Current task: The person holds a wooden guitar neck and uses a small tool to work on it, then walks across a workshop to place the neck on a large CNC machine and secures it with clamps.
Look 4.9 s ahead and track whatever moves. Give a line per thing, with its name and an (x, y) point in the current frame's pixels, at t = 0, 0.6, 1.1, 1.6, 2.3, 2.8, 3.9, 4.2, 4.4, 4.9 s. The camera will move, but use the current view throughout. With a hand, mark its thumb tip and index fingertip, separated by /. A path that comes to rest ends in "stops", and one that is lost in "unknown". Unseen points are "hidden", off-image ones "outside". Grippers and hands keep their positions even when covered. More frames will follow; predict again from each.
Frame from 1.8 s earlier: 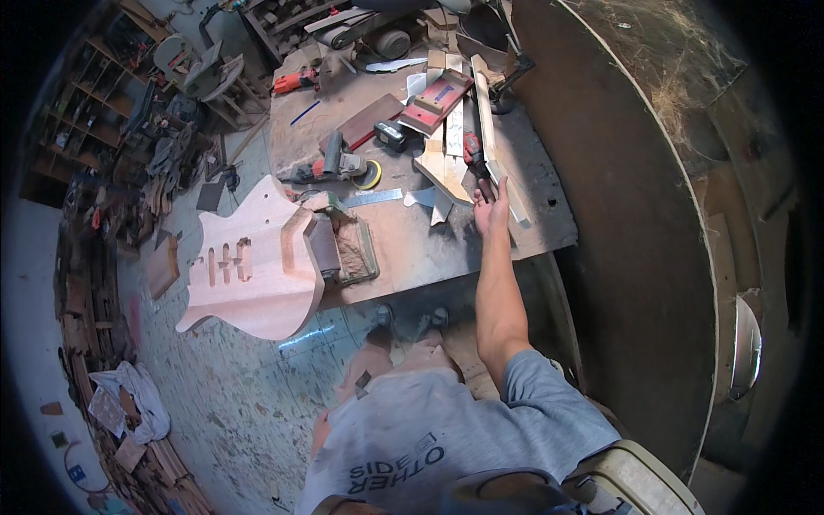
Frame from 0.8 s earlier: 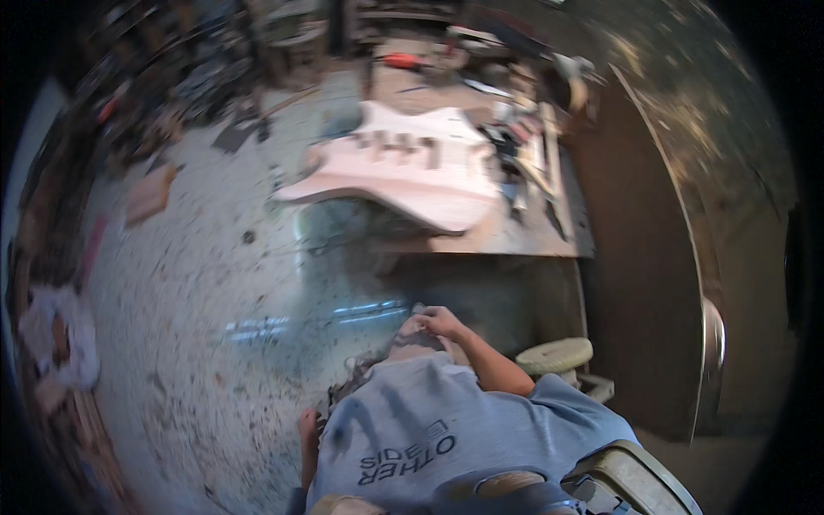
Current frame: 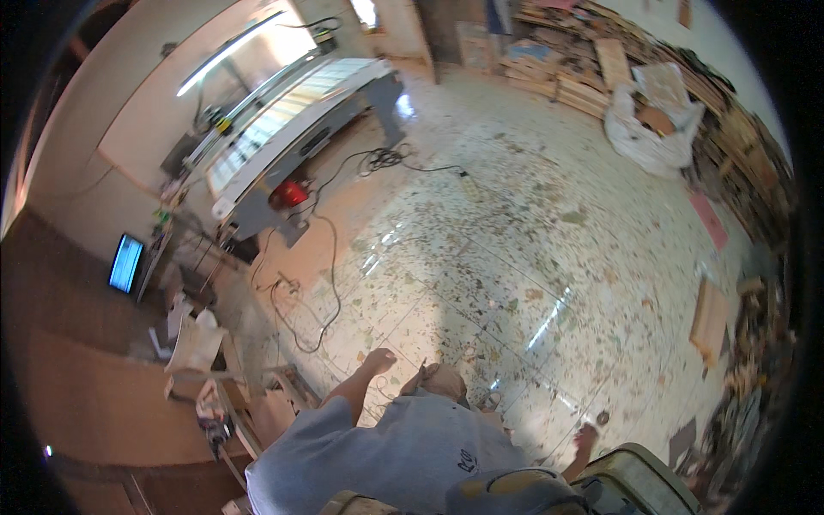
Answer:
wooden guitar neck: hidden (309, 100) (309, 100) (309, 100) (309, 100) (308, 99) (317, 84) (318, 88) (312, 88) (312, 95)
left hand: (398, 363)/(394, 361) (400, 355)/(397, 360) (406, 278)/(406, 285) (358, 242)/(360, 249) (306, 195)/(308, 201) (318, 197)/(321, 204) (325, 180)/(328, 186) (322, 178)/(324, 184) (319, 172)/(321, 179) (316, 170)/(318, 177)
right hand: (580, 426)/(579, 425) (528, 339)/(528, 340) (531, 253)/(534, 255) (419, 147)/(424, 160) (369, 93)/(365, 107) (336, 101)/(327, 112) (342, 94)/(342, 91) (340, 95)/(341, 98) (336, 92)/(332, 100) (335, 100)/(333, 109)

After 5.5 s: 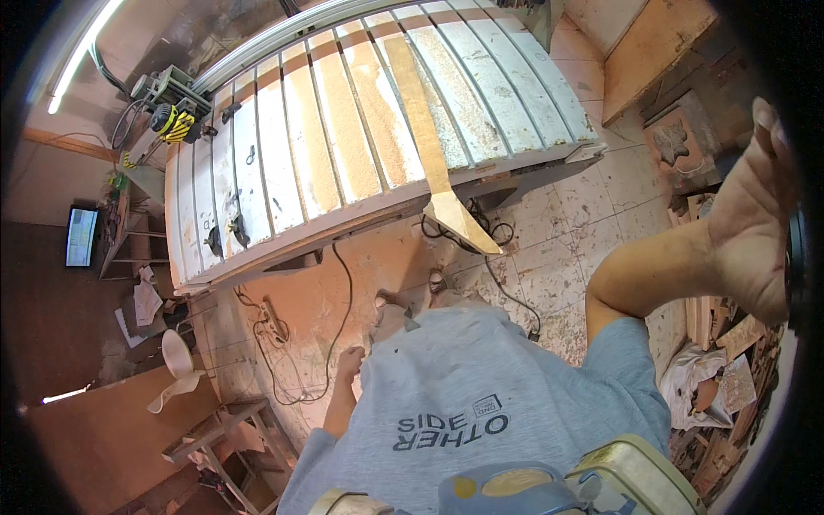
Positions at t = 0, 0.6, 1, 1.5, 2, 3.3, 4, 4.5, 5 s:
wooden guitar neck: (429, 148) (429, 148) (421, 139) (329, 198) (219, 263) (228, 228) (229, 212) (236, 203) (232, 203)
left hand: (363, 348)/(363, 347) (366, 345)/(366, 345) (356, 353)/(356, 353) (333, 351)/(334, 351) (294, 358)/(298, 357) (284, 353)/(289, 350) (263, 312)/(270, 307) (241, 266)/(258, 265) (242, 249)/(256, 259)

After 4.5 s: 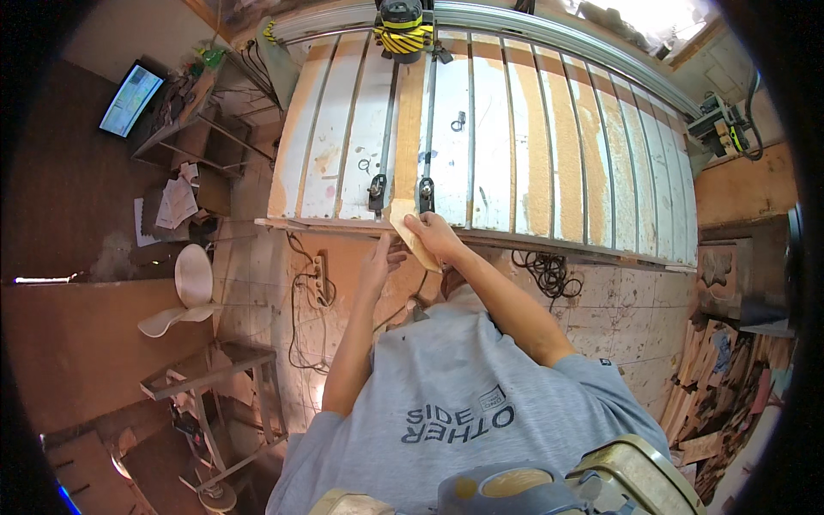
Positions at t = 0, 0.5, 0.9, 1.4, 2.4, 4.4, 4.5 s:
wooden guitar neck: (406, 161) (406, 159) (405, 160) (401, 162) (405, 149) stops
left hand: (388, 236)/(399, 241) (403, 219)/(408, 235) (402, 216)/(406, 234) (398, 215)/(402, 230) (421, 211)/(409, 180) (424, 212)/(417, 182) (423, 212)/(416, 182)
right hand: (407, 217)/(415, 225) (417, 194)/(437, 177) (421, 194)/(437, 187) (418, 196)/(431, 181) (423, 186)/(421, 190) (427, 199)/(430, 187) (426, 199)/(431, 187)

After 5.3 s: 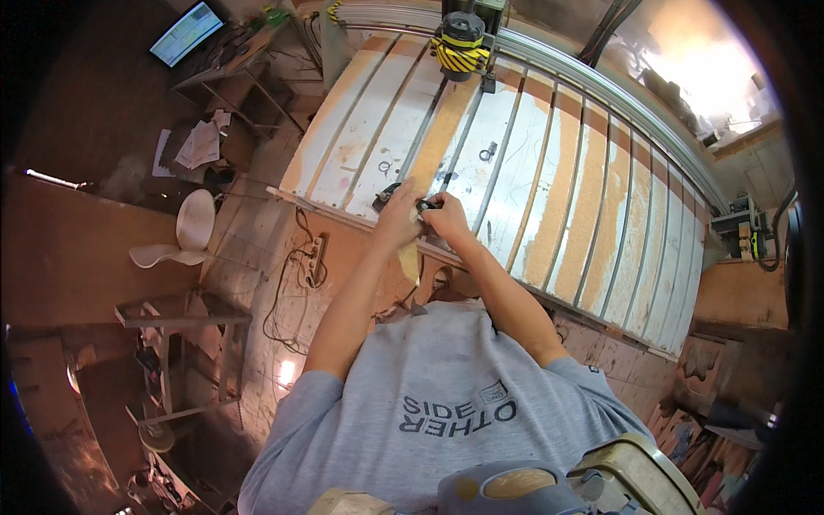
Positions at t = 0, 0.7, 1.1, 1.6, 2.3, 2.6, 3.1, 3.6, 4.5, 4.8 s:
left hand: (421, 223)/(422, 193) (431, 222)/(421, 197) (434, 222)/(421, 195) (427, 237)/(401, 208) (426, 237)/(400, 210) (425, 234)/(402, 207) (434, 232)/(415, 201) (435, 225)/(420, 201) stops
right hand: (424, 214)/(430, 208) (438, 215)/(442, 211) (442, 207)/(442, 200) (447, 214)/(436, 205) (437, 220)/(440, 206) (434, 214)/(445, 208) (447, 217)/(439, 202) (437, 211)/(448, 209) (445, 217)/(439, 201) (436, 216)/(444, 207)

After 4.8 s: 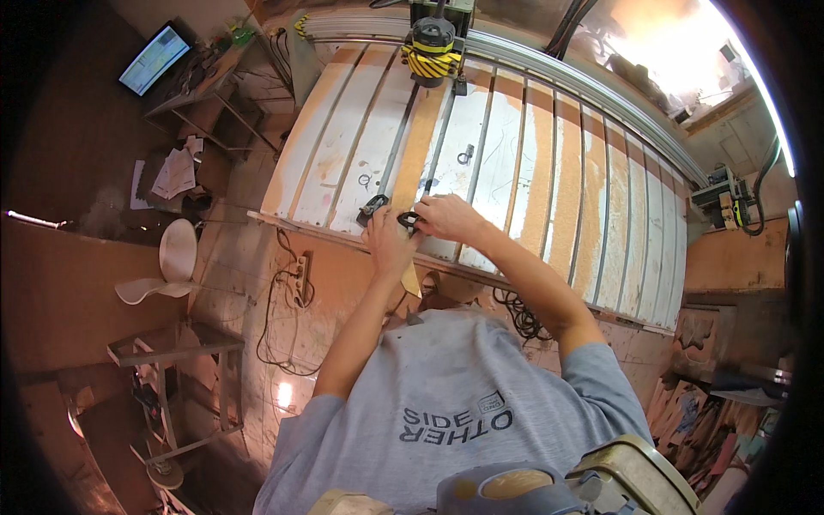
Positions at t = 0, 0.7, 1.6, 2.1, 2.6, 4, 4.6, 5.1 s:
wooden guitar neck: (408, 178) (416, 177) (332, 176) stops
black hold-down clamp: (372, 209) (372, 209) (384, 205) (389, 208) (376, 210) (384, 210) (373, 208) (369, 207)
left hand: (420, 233)/(402, 212) (416, 234)/(399, 211) (389, 216)/(380, 202) (392, 217)/(394, 200) (382, 220)/(389, 203) (377, 216)/(382, 201) (380, 216)/(385, 210) (377, 214)/(381, 208)
right hand: (420, 224)/(428, 214) (425, 230)/(423, 220) (418, 228)/(424, 213) (428, 230)/(429, 214) (397, 214)/(384, 201) (380, 195)/(384, 187) (382, 198)/(391, 203) (377, 209)/(379, 204)

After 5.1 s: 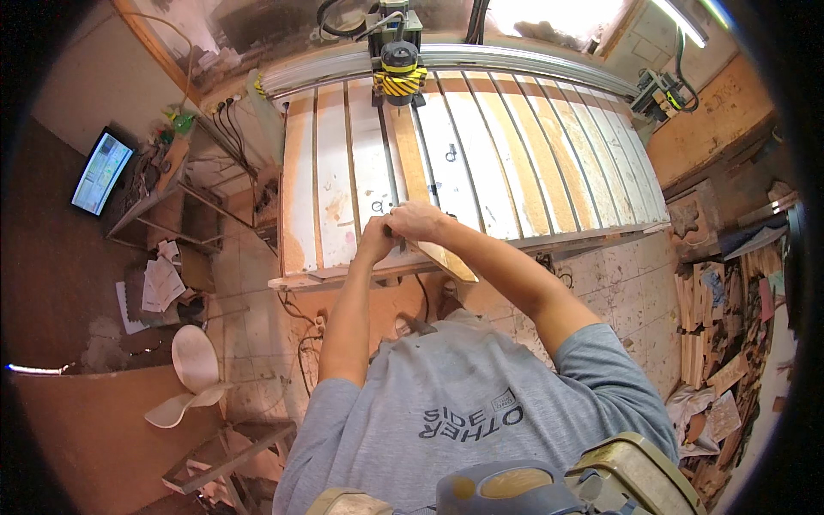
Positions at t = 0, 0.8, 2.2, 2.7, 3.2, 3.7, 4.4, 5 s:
wooden guitar neck: (415, 180) (425, 194) (434, 188) (431, 194) (436, 200) (443, 184) (450, 118) (440, 116)
black hold-down clamp: (390, 230) (402, 227) (403, 227) (408, 227) stops
left hand: (396, 235)/(397, 229) (396, 239)/(397, 223) (394, 242)/(396, 221) (401, 225)/(402, 223) (397, 213)/(378, 221) (396, 225)/(384, 228) (414, 173)/(384, 147) (411, 177)/(387, 147)
right hand: (397, 230)/(397, 224) (450, 237)/(452, 250) (433, 252)/(445, 247) (435, 252)/(448, 247) (435, 259)/(449, 257) (437, 256)/(450, 257) (426, 119)/(438, 108) (403, 99)/(407, 104)

